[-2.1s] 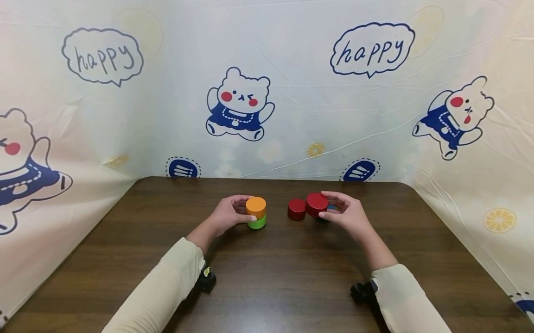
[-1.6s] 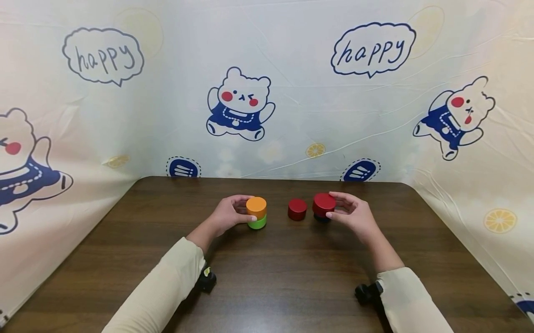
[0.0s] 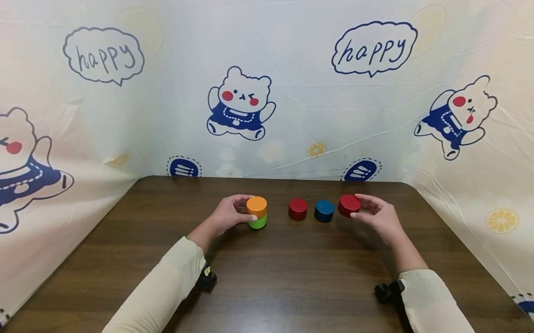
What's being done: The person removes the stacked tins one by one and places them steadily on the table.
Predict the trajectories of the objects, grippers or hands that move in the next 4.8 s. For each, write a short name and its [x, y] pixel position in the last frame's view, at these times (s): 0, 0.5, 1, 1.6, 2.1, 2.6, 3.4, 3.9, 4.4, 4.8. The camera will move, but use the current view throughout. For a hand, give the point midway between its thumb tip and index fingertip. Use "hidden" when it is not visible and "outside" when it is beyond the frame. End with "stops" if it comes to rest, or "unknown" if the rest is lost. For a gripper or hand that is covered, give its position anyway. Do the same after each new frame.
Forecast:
right hand: [346, 204] [347, 205] [345, 207] [344, 211] [345, 211] [345, 209] [344, 203] [340, 200] [333, 199] [327, 199]

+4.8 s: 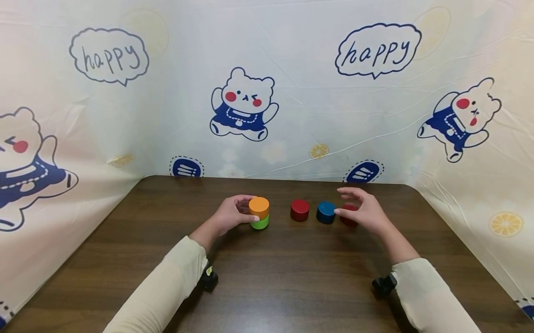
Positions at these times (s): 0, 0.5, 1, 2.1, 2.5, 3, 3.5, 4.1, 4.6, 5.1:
right hand: [330, 201] [320, 201] [311, 201] [289, 204] [281, 205] [273, 205] [264, 205] [254, 207] [254, 208] [262, 206]

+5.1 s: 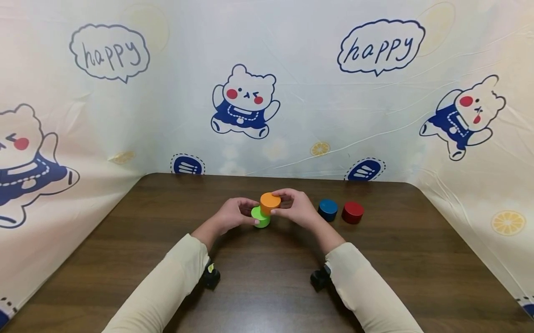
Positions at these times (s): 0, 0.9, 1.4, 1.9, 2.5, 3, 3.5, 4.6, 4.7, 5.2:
orange round tin: [270, 203] [282, 202] [289, 203] [293, 204] [302, 205] [310, 207] [318, 208] [333, 208] [335, 208] [343, 209]
right hand: [263, 204] [277, 202] [282, 204] [288, 206] [298, 206] [305, 208] [313, 209] [329, 209] [330, 209] [337, 209]

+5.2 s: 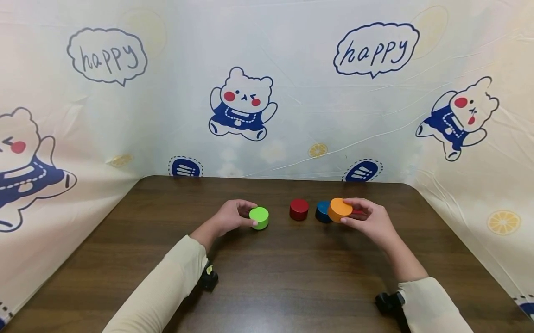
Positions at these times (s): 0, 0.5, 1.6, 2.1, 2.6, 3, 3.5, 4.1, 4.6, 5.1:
orange round tin: [340, 210] [349, 210] [365, 210] [371, 210] [376, 211] [375, 215] stops
right hand: [335, 210] [344, 210] [360, 210] [367, 210] [372, 210] [371, 214] stops

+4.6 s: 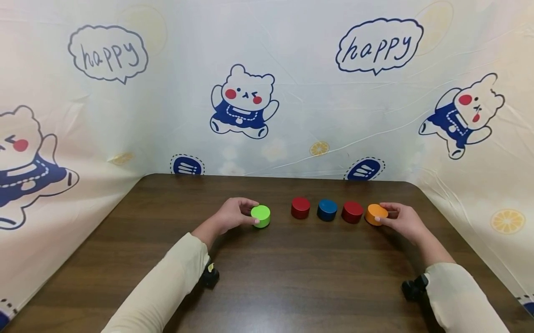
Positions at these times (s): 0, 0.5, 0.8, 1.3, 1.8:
green round tin: [260, 216] [264, 215] [267, 213] [271, 209] hidden
left hand: [252, 213] [255, 212] [258, 210] [262, 207] unknown

